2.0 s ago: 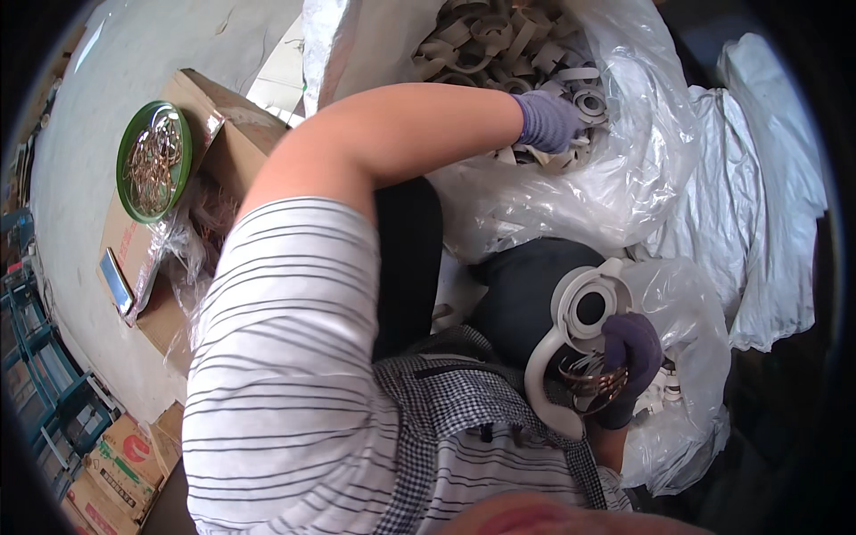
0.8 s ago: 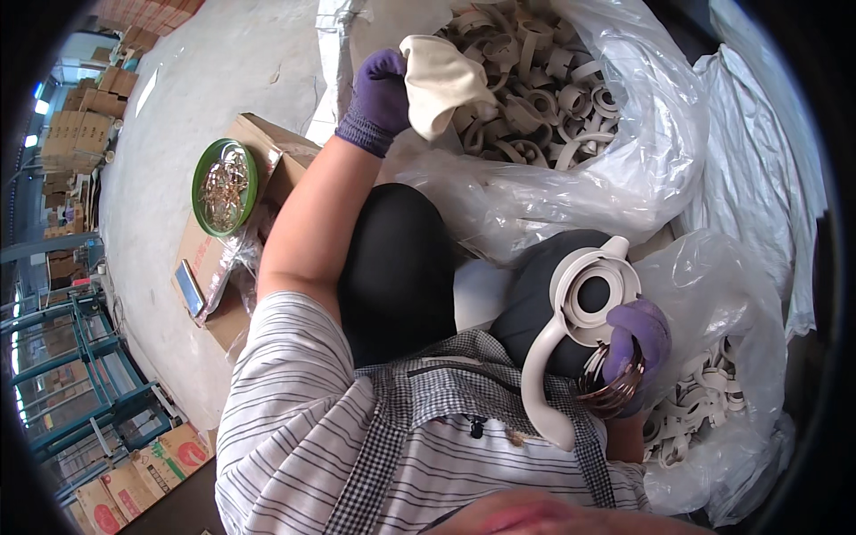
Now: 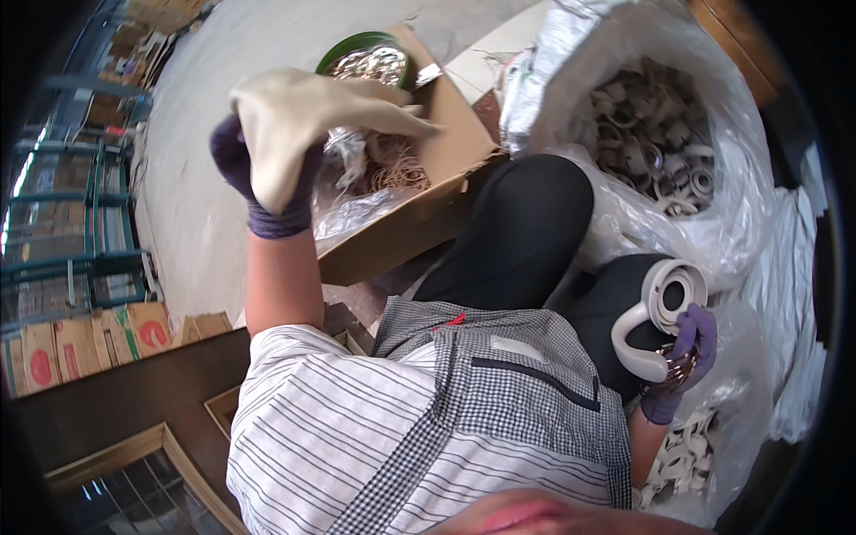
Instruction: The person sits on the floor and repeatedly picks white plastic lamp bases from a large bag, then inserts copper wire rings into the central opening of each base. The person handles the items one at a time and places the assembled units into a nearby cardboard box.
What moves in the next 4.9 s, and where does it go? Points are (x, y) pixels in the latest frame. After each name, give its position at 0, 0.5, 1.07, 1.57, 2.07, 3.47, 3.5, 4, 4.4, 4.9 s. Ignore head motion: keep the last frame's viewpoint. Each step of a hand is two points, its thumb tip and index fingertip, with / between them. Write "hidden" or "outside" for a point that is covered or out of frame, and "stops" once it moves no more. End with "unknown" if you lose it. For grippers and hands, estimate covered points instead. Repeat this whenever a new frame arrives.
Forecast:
white plastic base with handle: (669, 300) (678, 312) (671, 301) (660, 311) (671, 320) (681, 338) (681, 338) (684, 342) (687, 346) (668, 324)
cream work glove: (305, 118) (238, 81) (293, 126) stops
bunch of copper rings: (674, 369) (671, 358) (667, 351) (663, 348) (687, 386) (687, 421) (685, 422) (678, 429) (673, 431) (657, 377)
copper ring: hidden hidden hidden hidden hidden (709, 343) (709, 344) (703, 345) (703, 342) (667, 332)
left hand: (295, 118)/(315, 90) (242, 95)/(244, 83) (283, 160)/(267, 163) (630, 347)/(686, 271) (641, 354)/(700, 283) (688, 314)/(704, 307) (688, 315)/(704, 308) (692, 324)/(709, 312) (693, 333)/(716, 301) (677, 320)/(683, 307)
right hand: (687, 321)/(688, 312) (699, 321)/(699, 310) (688, 314)/(688, 304) (681, 322)/(684, 308) (718, 343)/(714, 324) (710, 396)/(706, 379) (708, 394)/(703, 378) (696, 380)/(688, 385) (689, 377)/(684, 381) (667, 342)/(689, 320)

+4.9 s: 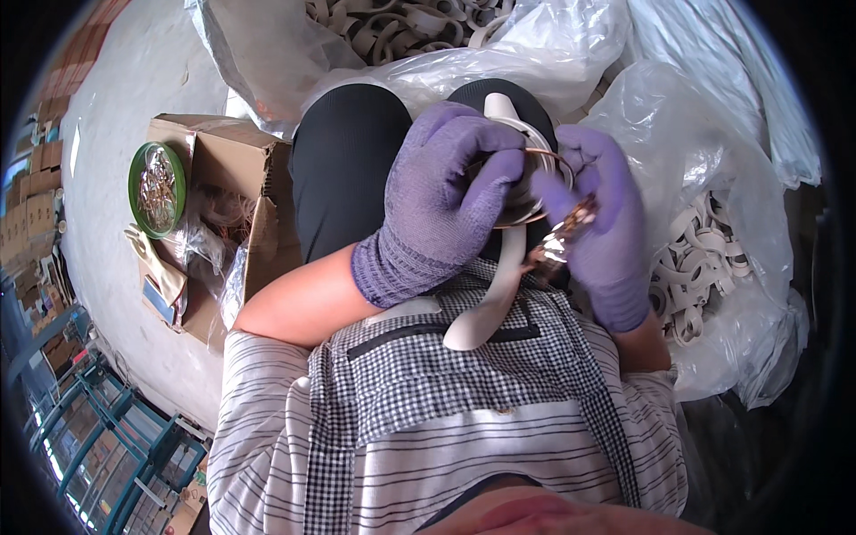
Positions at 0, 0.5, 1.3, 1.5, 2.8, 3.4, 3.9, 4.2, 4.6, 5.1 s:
white plastic base with handle: (519, 174) (552, 210) (539, 189) (538, 184) (546, 186) (548, 187) (558, 188) (557, 187) (545, 158) (552, 209)
bunch of copper rings: (562, 241) (589, 264) (600, 266) (596, 261) (607, 229) (594, 243) (595, 253) (593, 256) (590, 232) (579, 273)
copper ring: (524, 185) (584, 192) (538, 191) (537, 184) (545, 186) (545, 185) (554, 189) (553, 185) (540, 152) (551, 197)
left hand: (516, 166)/(516, 143) (557, 178)/(556, 164) (495, 174)/(488, 159) (498, 168)/(510, 127) (536, 243)/(527, 127) (537, 238)/(535, 130) (542, 249)/(548, 129) (546, 240)/(548, 127) (546, 214)/(524, 102) (542, 274)/(516, 124)
right hand: (542, 191)/(556, 142) (558, 205)/(575, 161) (564, 192)/(577, 139) (573, 182)/(574, 126) (571, 233)/(568, 143) (561, 233)/(561, 134) (563, 234)/(574, 131) (565, 218)/(570, 128) (557, 211)/(576, 108) (554, 220)/(592, 164)

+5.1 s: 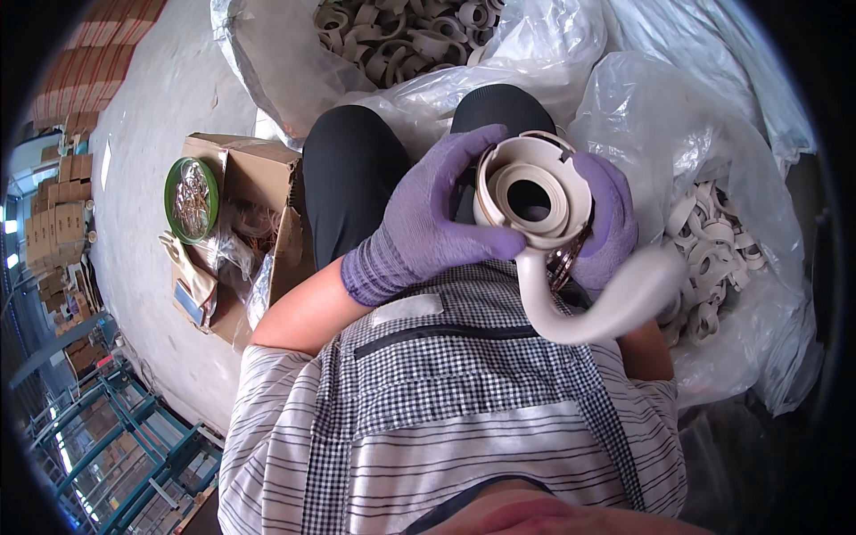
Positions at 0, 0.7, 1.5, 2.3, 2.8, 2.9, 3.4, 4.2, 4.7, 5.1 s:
white plastic base with handle: (532, 201) (476, 208) (482, 229) (518, 169) (526, 170) (528, 170) (525, 167) (528, 166) (525, 165) (526, 187)
bunch of copper rings: (567, 261) (555, 267) (671, 110) (617, 175) (617, 195) (616, 195) (680, 240) (631, 250) (624, 253) (633, 259)
copper ring: (530, 190) (480, 205) (671, 15) hidden hidden hidden hidden hidden hidden hidden
copper ring: hidden hidden hidden (578, 135) (583, 140) (587, 138) (565, 119) (564, 115) (582, 124) (564, 136)
left hand: (518, 253)/(494, 128) (429, 188)/(516, 155) (423, 196)/(531, 176) (510, 211)/(504, 108) (529, 128)/(522, 107) (527, 125)/(523, 106) (506, 104)/(514, 104) (512, 104)/(518, 107) (514, 109)/(521, 105) (557, 179)/(560, 115)
right hand: (541, 214)/(568, 157) (525, 248)/(522, 214) (702, 78)/(683, 48) (614, 115)/(584, 127) (603, 131)/(574, 116) (606, 132)/(577, 110) (692, 165)/(684, 136) (630, 179)/(609, 158) (607, 173)/(599, 171) (589, 198)/(597, 177)

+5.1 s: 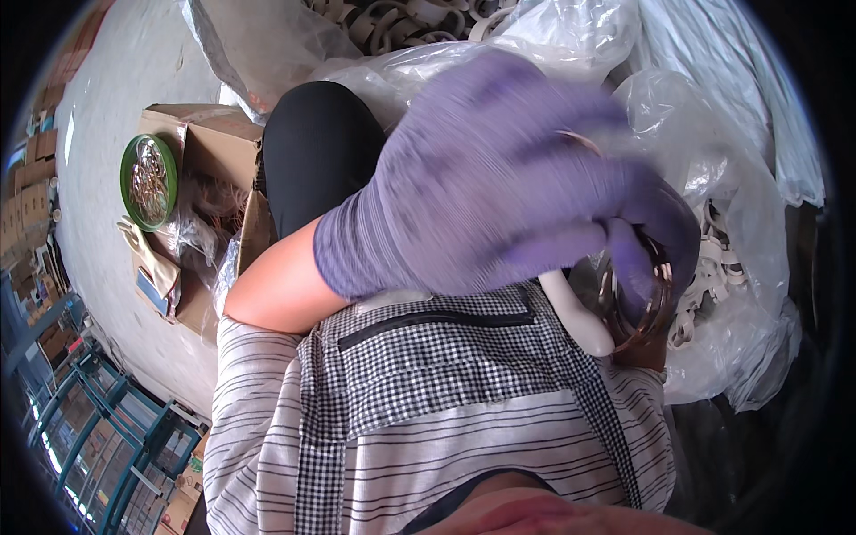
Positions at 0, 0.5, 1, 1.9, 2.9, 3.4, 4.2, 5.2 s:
white plastic base with handle: (551, 221) (531, 179) (524, 179) (517, 174) (524, 188) (530, 190) (533, 216) (541, 229)
bunch of copper rings: (634, 288) (606, 270) (607, 275) (611, 269) (587, 254) (583, 252) (542, 264) (539, 246)
copper ring: (588, 154) (527, 175) (535, 178) (535, 186) (532, 187) (537, 185) (554, 192) (566, 186)
left hand: (586, 216)/(606, 146) (487, 136)/(475, 137) (485, 163)/(486, 121) (484, 163)/(505, 126) (509, 248)/(509, 128) (519, 227)/(515, 119) (508, 202)/(509, 153) (516, 228)/(520, 164)
right hand: (597, 216)/(608, 194) (591, 178)/(581, 144) (562, 189)/(575, 133) (576, 217)/(583, 150) (555, 246)/(559, 138) (552, 234)/(562, 137) (530, 208)/(589, 156) (518, 183)/(591, 166)

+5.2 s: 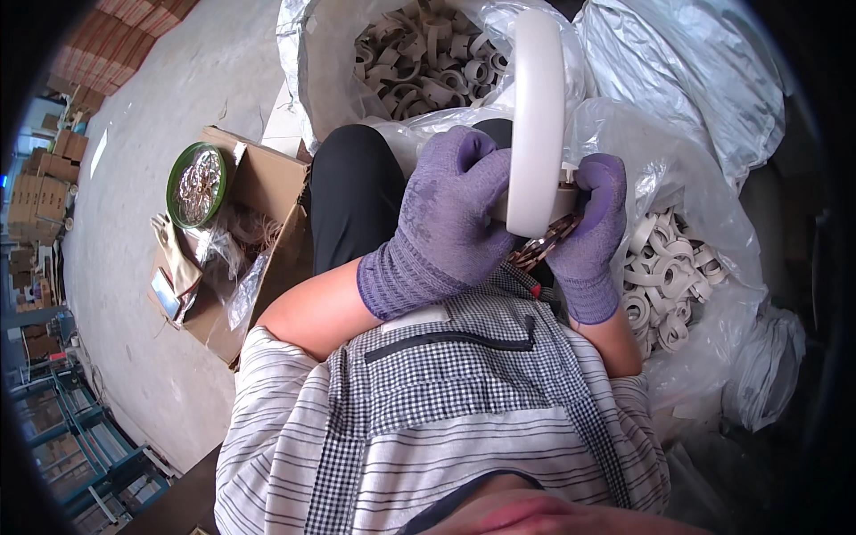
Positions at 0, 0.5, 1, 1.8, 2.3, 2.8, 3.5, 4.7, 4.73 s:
white plastic base with handle: (542, 194) (597, 172) (596, 193) hidden hidden hidden hidden hidden hidden
bunch of copper rings: (543, 243) (596, 254) (578, 281) (659, 324) (596, 225) (593, 215) (555, 218) (681, 247) (680, 247)
copper ring: (558, 186) (597, 157) (603, 189) hidden hidden hidden hidden hidden hidden
white plastic base with handle: hidden hidden hidden hidden (371, 61) (400, 55) (525, 203) (535, 193) (535, 194)
left hand: (525, 217)/(524, 162) (560, 250)/(542, 163) (566, 249)/(553, 188) (518, 231)/(526, 190) (393, 84)/(378, 73) (381, 22)/(384, 28) (528, 234)/(538, 133) (512, 157)/(524, 166) (512, 156)/(525, 166)
right hand: (524, 197)/(575, 174) (597, 187)/(555, 143) (583, 200)/(536, 159) (688, 277)/(671, 238) (584, 175)/(554, 148) (583, 170)/(551, 145) (551, 169)/(550, 155) (732, 193)/(736, 205) (729, 191)/(735, 206)

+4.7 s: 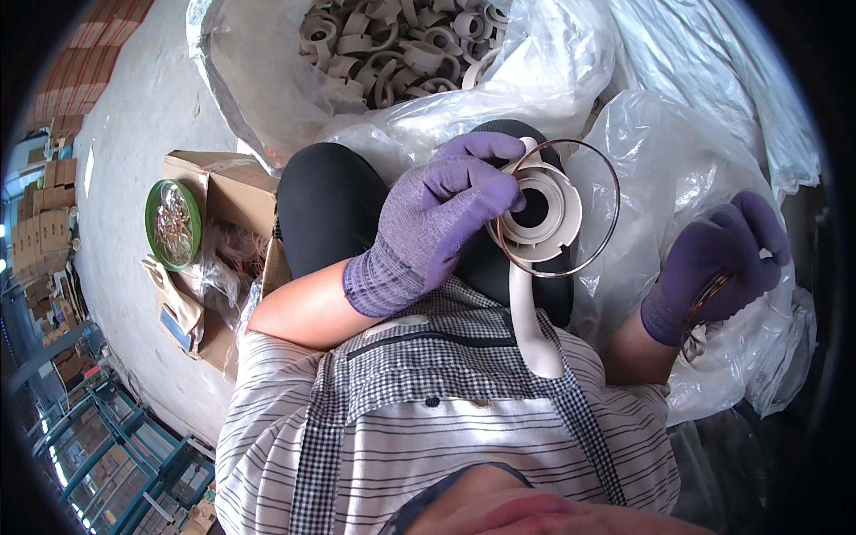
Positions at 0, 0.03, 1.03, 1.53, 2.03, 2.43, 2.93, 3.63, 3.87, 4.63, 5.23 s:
bunch of copper rings: (704, 308) (703, 306) (601, 316) (603, 324) (642, 314) (603, 294) (584, 269) (594, 269) (597, 277) (614, 275) (589, 266)
copper ring: (558, 207) (559, 208) (556, 209) (577, 220) (545, 265) (559, 257) (542, 222) (541, 218) (544, 221) (549, 220) (542, 216)
left hand: (500, 195)/(519, 199) (501, 195)/(519, 199) (499, 188)/(521, 195) (512, 216)/(528, 208) (492, 298)/(532, 286) (487, 286)/(514, 268) (508, 207)/(513, 168) (499, 205)/(513, 165) (500, 210)/(518, 168) (499, 211)/(525, 164) (517, 263)/(533, 160)
right hand: (776, 257)/(778, 274) (774, 253)/(776, 273) (613, 263)/(611, 232) (624, 290)/(621, 250) (610, 224)/(585, 233) (594, 235)/(595, 217) (574, 204)/(586, 199) (583, 198)/(578, 173) (586, 208)/(580, 187) (582, 224)/(582, 198) (555, 279)/(568, 183)

